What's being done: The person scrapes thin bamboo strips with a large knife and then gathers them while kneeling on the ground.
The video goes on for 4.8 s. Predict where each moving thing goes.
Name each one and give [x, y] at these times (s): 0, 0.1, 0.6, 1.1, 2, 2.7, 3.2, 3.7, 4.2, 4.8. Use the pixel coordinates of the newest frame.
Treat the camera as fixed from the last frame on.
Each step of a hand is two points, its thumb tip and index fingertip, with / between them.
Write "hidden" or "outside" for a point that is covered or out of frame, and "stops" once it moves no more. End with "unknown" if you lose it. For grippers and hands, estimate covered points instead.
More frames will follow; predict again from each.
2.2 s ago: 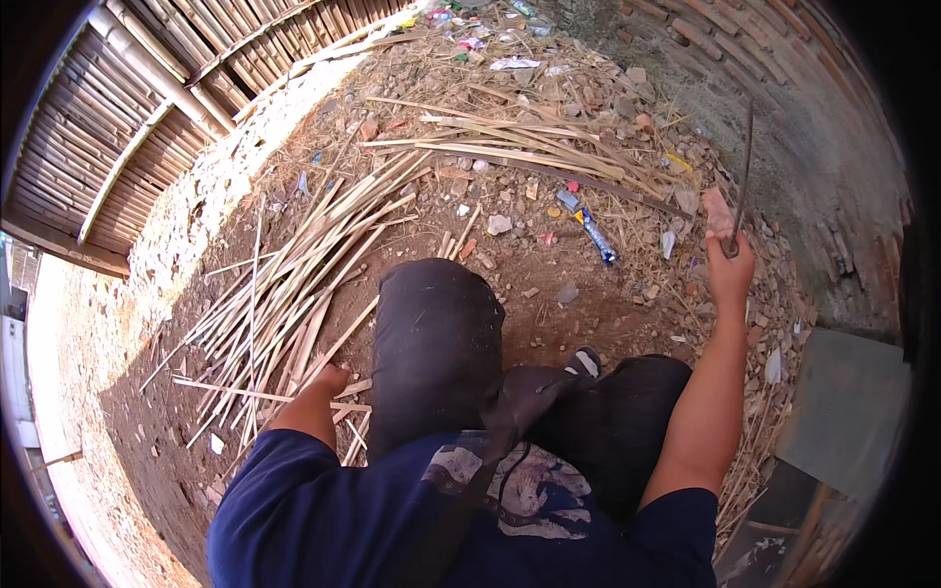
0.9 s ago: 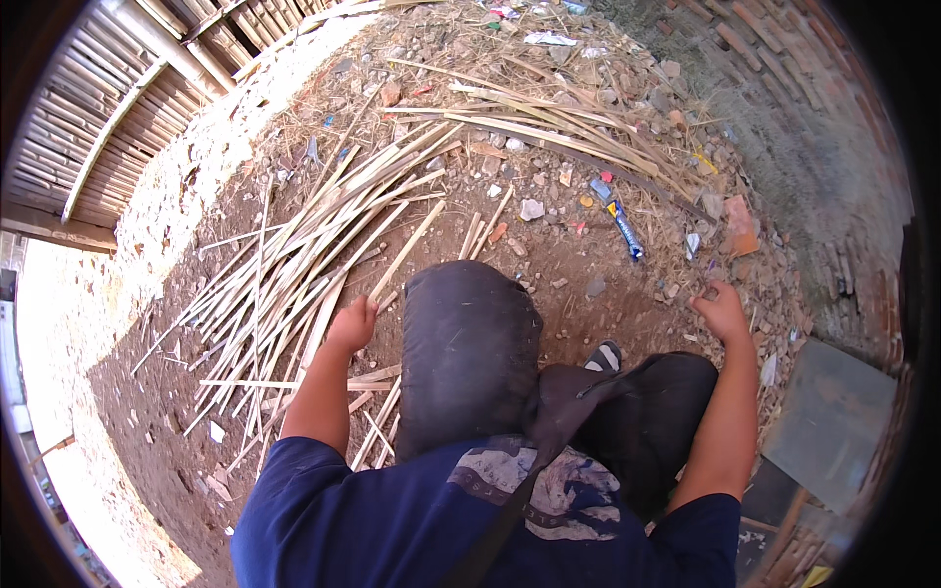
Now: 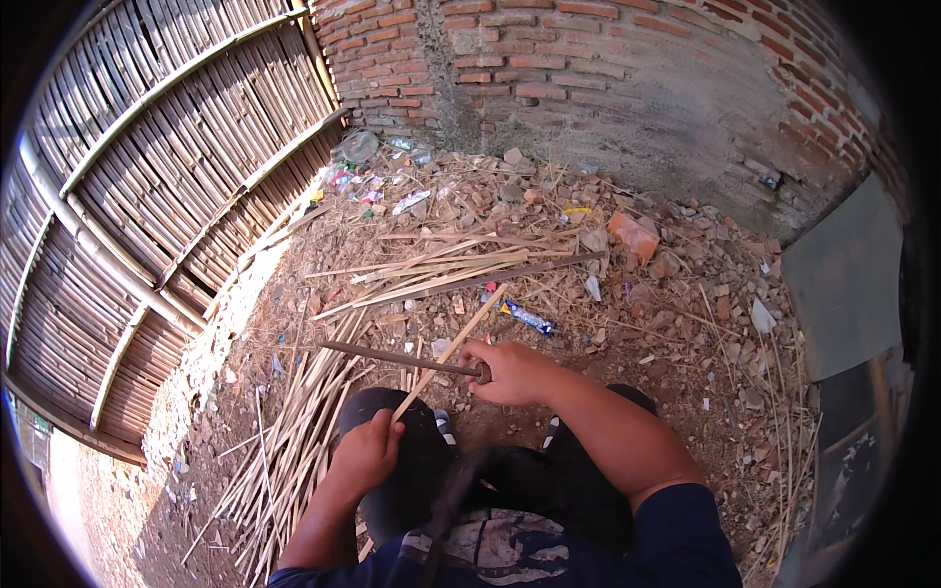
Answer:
large knife: [404, 359] [406, 349] [438, 300] [521, 229] [417, 383] [441, 326] [431, 365] [460, 347] [445, 338] [454, 329]
thin bamboo strip: [415, 394] [413, 395] [429, 401] [440, 372] [423, 397] [416, 388] [426, 395] stops
left hand: [399, 427]/[387, 424] [399, 428]/[386, 427] [391, 467]/[378, 441] [334, 500]/[328, 501] [371, 484]/[353, 497] [367, 478]/[349, 485] [375, 484]/[360, 497] [373, 480]/[360, 489] stops
right hand: [477, 388]/[462, 354] [479, 386]/[463, 348] [488, 363]/[482, 337] [542, 301]/[544, 273] [492, 388]/[494, 371] [512, 360]/[510, 345] [504, 385]/[499, 368] [511, 376]/[504, 353] [510, 375]/[501, 351] [523, 364]/[513, 341]

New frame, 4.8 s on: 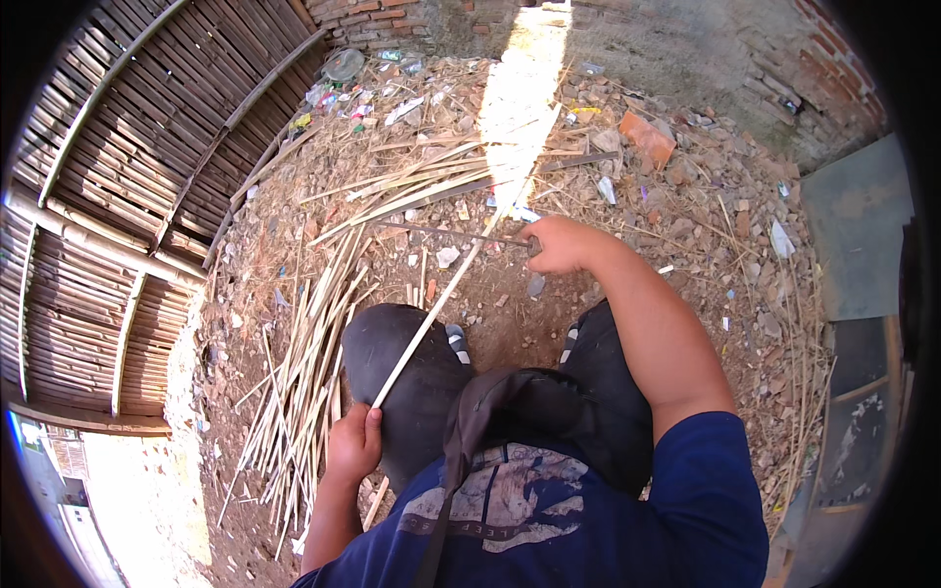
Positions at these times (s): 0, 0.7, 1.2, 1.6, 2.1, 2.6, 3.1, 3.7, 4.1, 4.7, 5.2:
large knife: [456, 234] [461, 230] [432, 273] [455, 219] [449, 227] [449, 224] [459, 224] [438, 267] [441, 264] [444, 257] [453, 237]
thin bamboo strip: [431, 318] [434, 323] [419, 315] [415, 305] [415, 310] [423, 312] [426, 313] [429, 316] stops
right hand: [536, 269]/[522, 243] [523, 272]/[521, 245] [519, 291]/[514, 270] [521, 260]/[518, 238] [526, 261]/[521, 245] [519, 270]/[515, 247] [529, 266]/[524, 243] [524, 283]/[514, 266] [523, 285]/[514, 268] [520, 281]/[510, 261] [526, 273]/[518, 245]

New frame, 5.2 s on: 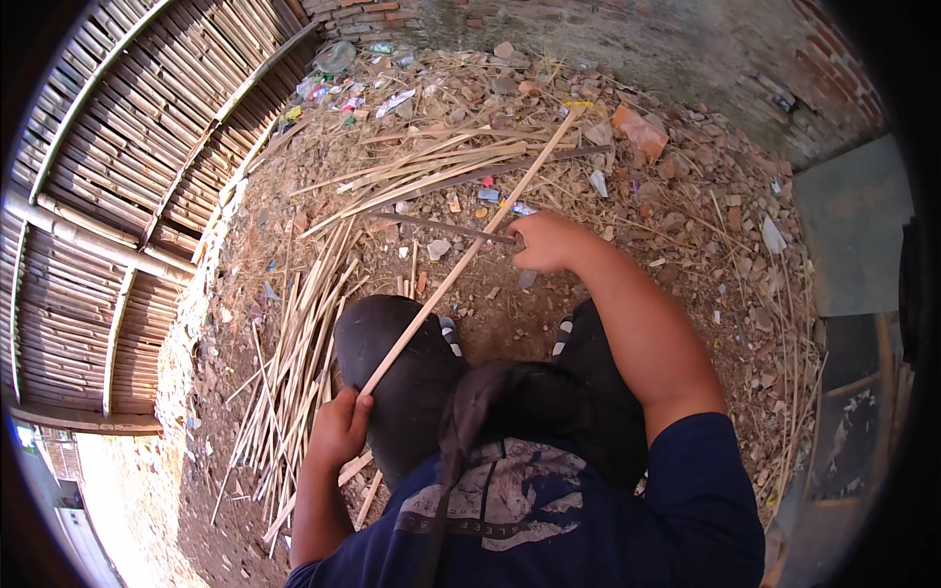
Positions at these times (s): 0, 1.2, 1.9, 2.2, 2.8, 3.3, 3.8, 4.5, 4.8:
large knife: [447, 228] [419, 278] [419, 269] [434, 239] [421, 271] [428, 243] [447, 213] [418, 276] [420, 265]
thin bamboo strip: [425, 310] [419, 300] [403, 297] [409, 298] [418, 307] [412, 302] stops
right hand: [521, 265]/[513, 237] [508, 281]/[498, 264] [506, 282]/[496, 263] [515, 268]/[505, 244] [504, 294]/[488, 268] [507, 277]/[495, 257] [512, 248]/[516, 235] [504, 284]/[495, 271] [507, 275]/[494, 261]

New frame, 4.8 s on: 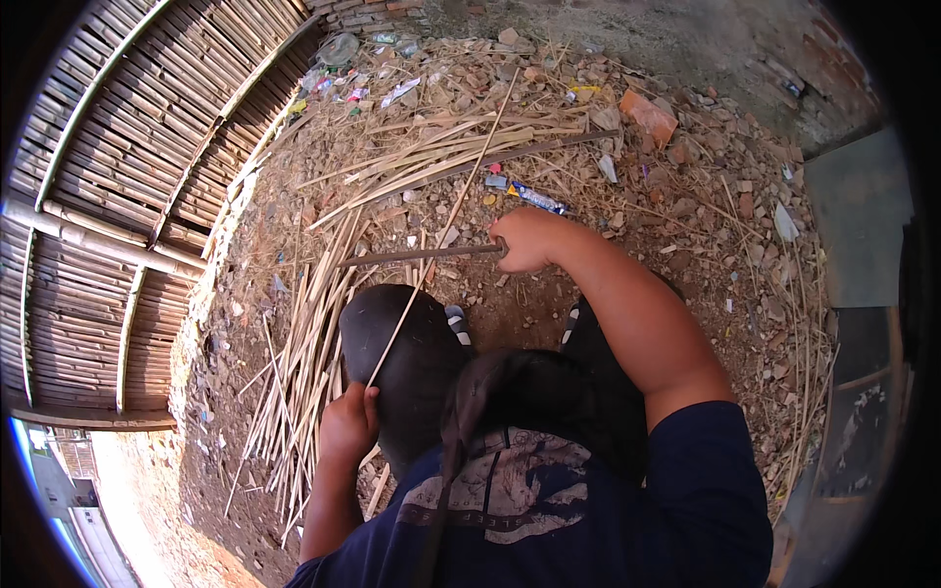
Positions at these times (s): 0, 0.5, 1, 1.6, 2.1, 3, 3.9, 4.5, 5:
large knife: [423, 254] [440, 222] [448, 232] [419, 249] [427, 249] [423, 263] [432, 252] [437, 259] [437, 230]
right hand: [511, 263]/[498, 249] [515, 246]/[511, 233] [520, 253]/[517, 242] [508, 264]/[496, 248] [512, 262]/[495, 238] [509, 274]/[498, 252] [520, 262]/[512, 245] [524, 263]/[513, 241] [524, 247]/[516, 223]

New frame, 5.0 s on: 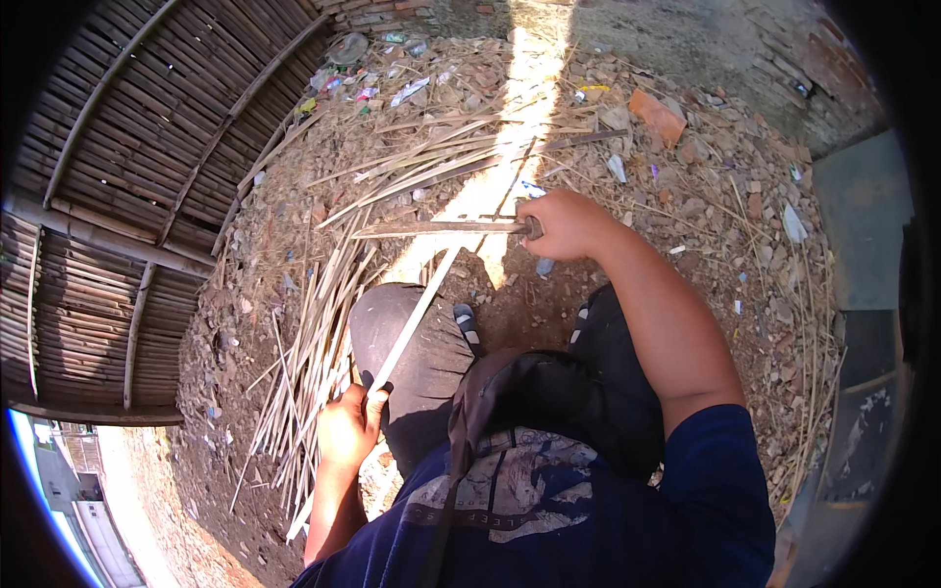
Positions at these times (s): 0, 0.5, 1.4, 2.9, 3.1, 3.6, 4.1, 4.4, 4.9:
large knife: [447, 228] [433, 268] [430, 249] [443, 247] [472, 197] [460, 210] [452, 231] [469, 202] [479, 188]
right hand: [534, 246]/[526, 222] [519, 273]/[509, 252] [512, 265]/[506, 239] [526, 263]/[516, 239] [534, 247]/[530, 220] [531, 247]/[527, 218] [525, 256]/[521, 226] [527, 248]/[527, 218] [534, 245]/[536, 219]

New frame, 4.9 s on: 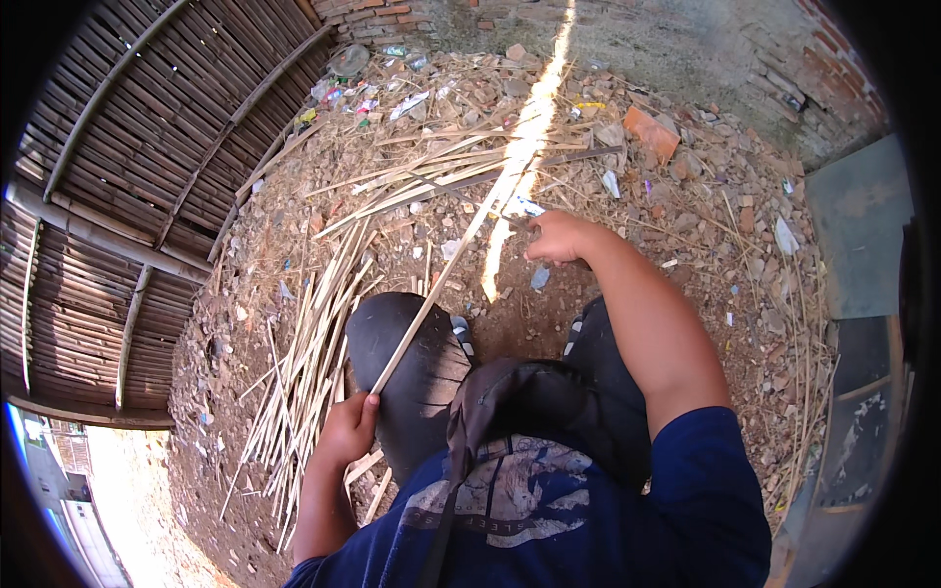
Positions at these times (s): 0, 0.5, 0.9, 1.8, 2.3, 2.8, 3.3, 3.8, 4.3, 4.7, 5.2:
large knife: [476, 203] [479, 206] [527, 149] [594, 105] [621, 114] [628, 129] [602, 128] [593, 132] [589, 134] [576, 141] [579, 138]
thin bamboo strip: [426, 306] [426, 307] [358, 299] hidden hidden hidden hidden hidden hidden hidden hidden
left hand: [374, 398]/[370, 414] [376, 399]/[370, 415] [321, 397]/[318, 416] [362, 366]/[343, 356] [379, 421]/[365, 404] [341, 432]/[326, 422] [286, 402]/[276, 405] [355, 422]/[340, 423] [350, 419]/[337, 418] [360, 416]/[345, 413] [433, 447]/[421, 433]
right hand: [529, 259]/[531, 233] [525, 250]/[529, 224] [555, 210]/[573, 188] [587, 168]/[599, 170] [610, 164]/[622, 167] [616, 172]/[627, 176] [593, 172]/[607, 176] [586, 175]/[601, 177] [586, 176]/[599, 179] [578, 183]/[592, 187] [580, 184]/[594, 184]

